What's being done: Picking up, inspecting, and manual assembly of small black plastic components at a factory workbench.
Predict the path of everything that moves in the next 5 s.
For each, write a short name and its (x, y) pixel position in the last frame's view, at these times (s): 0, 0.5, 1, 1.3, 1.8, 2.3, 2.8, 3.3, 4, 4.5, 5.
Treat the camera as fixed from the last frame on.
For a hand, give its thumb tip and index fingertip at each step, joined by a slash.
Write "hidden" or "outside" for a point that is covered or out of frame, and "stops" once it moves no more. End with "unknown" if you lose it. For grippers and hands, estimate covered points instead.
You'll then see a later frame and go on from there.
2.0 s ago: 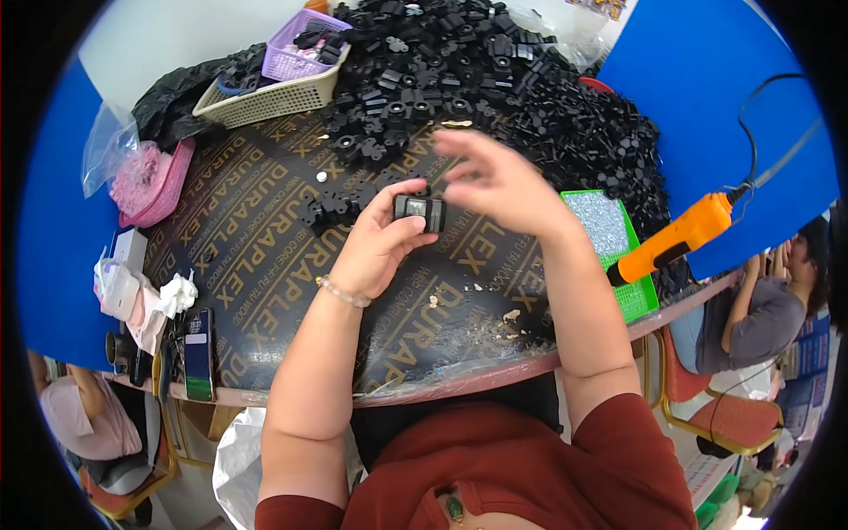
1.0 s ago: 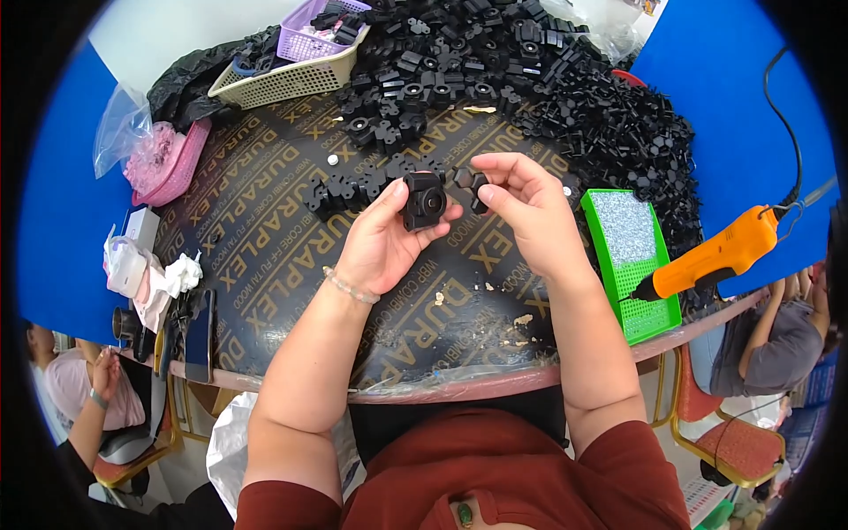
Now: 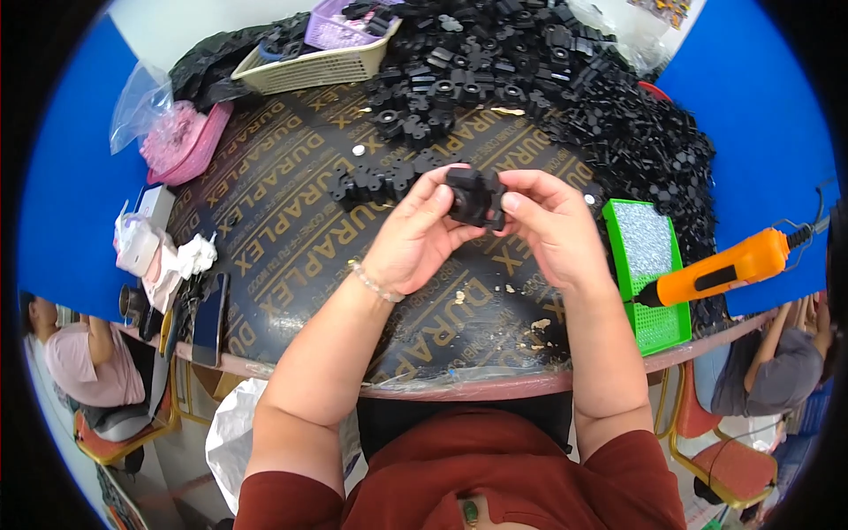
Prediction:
black plastic housing: (468, 195) (460, 207) (525, 163) (463, 164) (455, 170) (455, 170) (455, 170) (455, 170) (455, 170) (455, 170) hidden
black plastic housing: hidden hidden hidden hidden (428, 93) (454, 204) (464, 209) (457, 193) (502, 218) (502, 145) (497, 145)
black plastic pinned cap: hidden hidden hidden hidden hidden hidden (529, 197) (494, 198) (512, 213) hidden hidden
left hand: (444, 187)/(464, 168) (487, 222)/(478, 173) (499, 250)/(498, 209) (473, 250)/(468, 215) (449, 193)/(417, 161) (445, 188)/(452, 188) (452, 191)/(467, 188) (450, 195)/(456, 167) (492, 237)/(478, 187) (413, 189)/(392, 150) (422, 185)/(404, 137)
right hand: (508, 197)/(497, 178) (508, 210)/(500, 180) (534, 157)/(546, 161) (484, 157)/(504, 166) (432, 109)/(434, 89) (551, 152)/(551, 147) (543, 200)/(539, 191) (514, 210)/(501, 195) (497, 226)/(497, 194) (500, 161)/(516, 149) (432, 127)/(450, 105)

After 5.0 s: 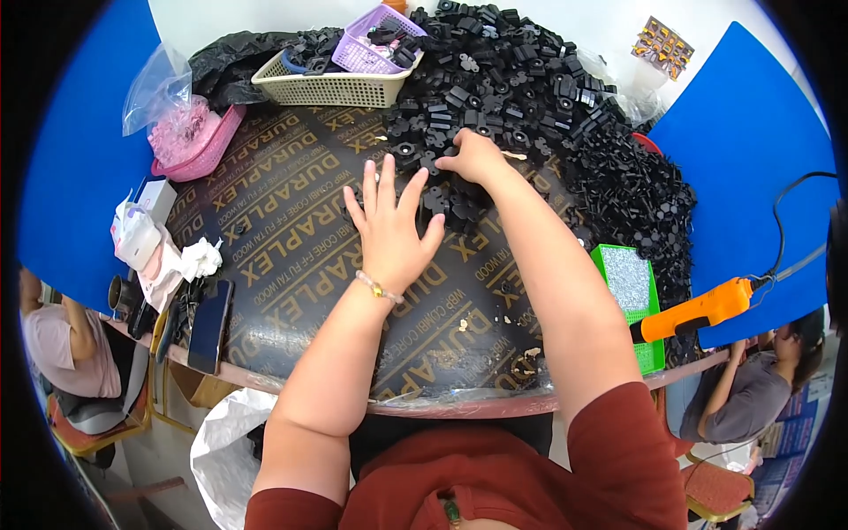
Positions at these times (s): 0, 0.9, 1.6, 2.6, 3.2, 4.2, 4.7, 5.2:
black plastic housing: (450, 151) (485, 244) (480, 237) (478, 235) (483, 240) (531, 200) (492, 202) (492, 202)
black plastic pinned cap: hidden (519, 242) (501, 236) (499, 238) (498, 242) hidden hidden hidden
black plastic housing: hidden hidden hidden hidden hidden hidden (551, 141) (447, 212)
left hand: (433, 219)/(422, 172) (474, 246)/(481, 223) (467, 238)/(469, 212) (471, 240)/(472, 207) (473, 243)/(475, 210) (464, 253)/(460, 203) (462, 242)/(454, 186) (438, 212)/(436, 190)
right hand: (440, 162)/(458, 142) (529, 249)/(527, 236) (511, 233)/(508, 227) (507, 240)/(503, 224) (505, 248)/(505, 229) (522, 218)/(530, 186) (540, 148)/(551, 131) (495, 174)/(494, 153)

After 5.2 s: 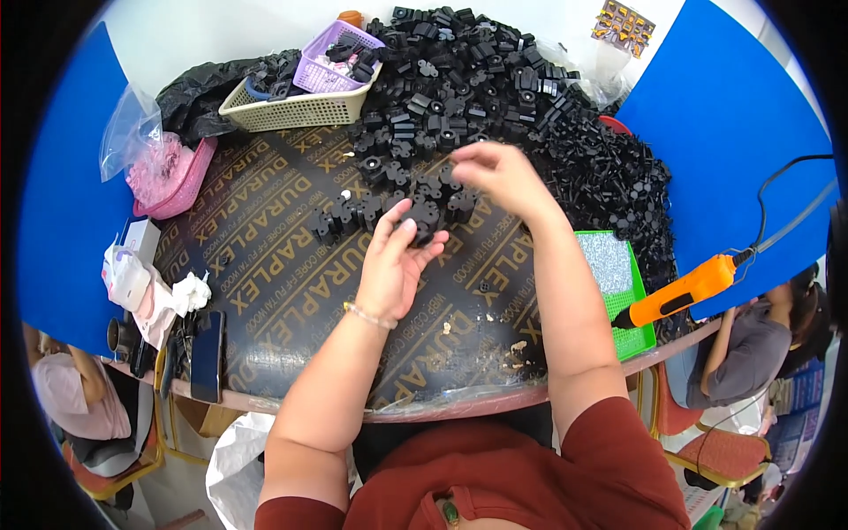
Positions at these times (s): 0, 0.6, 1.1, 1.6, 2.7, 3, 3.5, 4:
black plastic housing: (423, 221) (443, 237) (442, 244) (449, 251) (507, 202) (464, 166) (477, 184) (492, 206)
black plastic pinned cap: hidden (488, 220) (477, 239) (463, 257) hidden hidden hidden hidden
black plastic housing: hidden hidden hidden hidden hidden hidden (392, 204) (434, 232)
left hand: (413, 222)/(410, 200) (425, 232)/(440, 212) (428, 238)/(440, 211) (431, 239)/(443, 219) (415, 234)/(391, 196) (407, 236)/(376, 198) (397, 206)/(386, 185) (413, 216)/(435, 223)
right hand: (466, 178)/(464, 157) (490, 217)/(482, 201) (485, 239)/(472, 225) (476, 263)/(464, 238) (505, 220)/(517, 196) (454, 172)/(461, 154) (403, 214)/(403, 180) (530, 236)/(538, 217)

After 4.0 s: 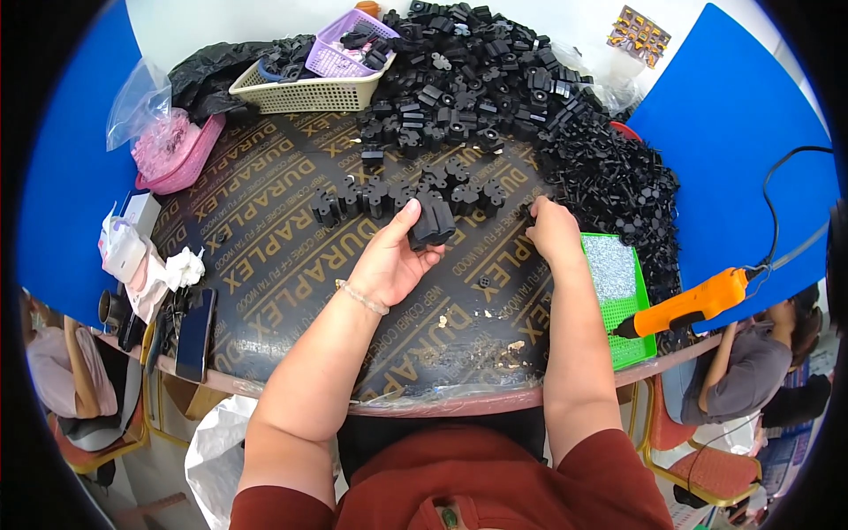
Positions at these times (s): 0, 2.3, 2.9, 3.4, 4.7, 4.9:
black plastic housing: (431, 221) (491, 191) stops
black plastic housing: hidden (483, 127) (442, 233) (446, 221) (468, 225) (532, 202)
black plastic pinned cap: hidden hidden (530, 241) (476, 224) (458, 230) hidden
left hand: (409, 202)/(432, 211) (446, 231)/(430, 203) (422, 212)/(444, 209) (450, 239)/(438, 204) (470, 255)/(444, 195) (447, 231)/(452, 220)
right hand: (530, 233)/(538, 214) (490, 143)/(500, 128) (531, 250)/(534, 232) (484, 224)/(482, 205) (484, 239)/(486, 208) (522, 221)/(538, 195)

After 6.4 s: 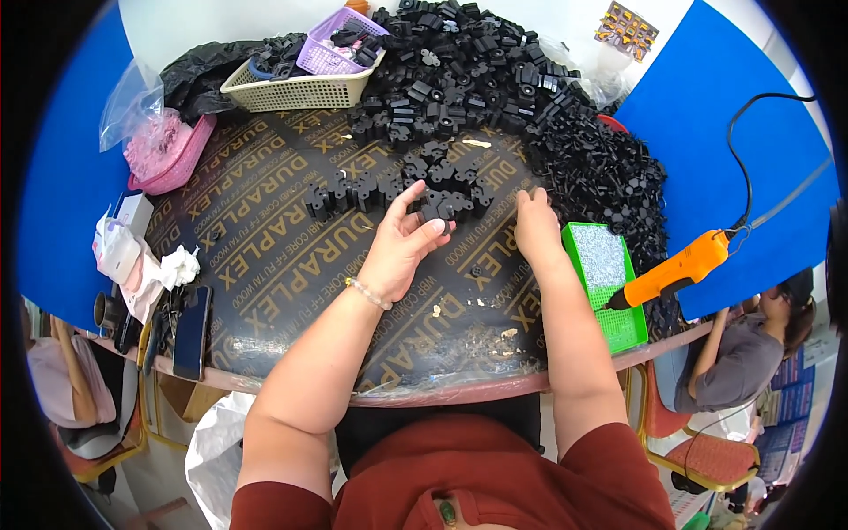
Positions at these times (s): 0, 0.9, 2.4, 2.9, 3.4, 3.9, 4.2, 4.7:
black plastic housing: (437, 209) (439, 215) (506, 197) (506, 197) hidden hidden hidden hidden
left hand: (439, 221)/(428, 190) (440, 224)/(429, 198) (421, 223)/(415, 209) (432, 223)/(430, 210) (444, 235)/(444, 224) (447, 236)/(447, 227) (446, 236)/(447, 225) (453, 247)/(454, 238)
right hand: (527, 219)/(524, 208) (473, 227)/(472, 208) (483, 258)/(478, 250) (553, 218)/(550, 218) (392, 19)/outside (401, 133)/(438, 96) (389, 141)/(425, 105) (370, 57)/(385, 53)

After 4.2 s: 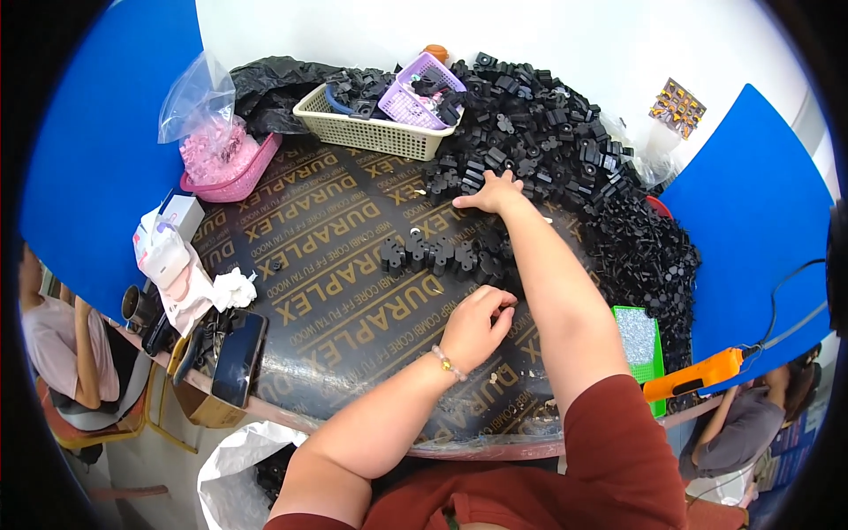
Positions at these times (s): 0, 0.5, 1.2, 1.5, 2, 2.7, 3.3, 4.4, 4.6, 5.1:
black ribbed plastic housing: (450, 106) (461, 101) (455, 90) (470, 72) hidden hidden hidden hidden hidden hidden
black plastic housing: hidden hidden (432, 72) (432, 72) (432, 77) (431, 83) (436, 81) (458, 80) (463, 79) (486, 277)
right hand: (456, 203)/(492, 171) (446, 112)/(459, 110) (468, 101)/(461, 84) (457, 81)/(469, 70) (428, 87)/(446, 90) (418, 80)/(433, 90) (431, 86)/(441, 96) (430, 72)/(430, 73) (475, 77)/(471, 75) (505, 272)/(493, 259)

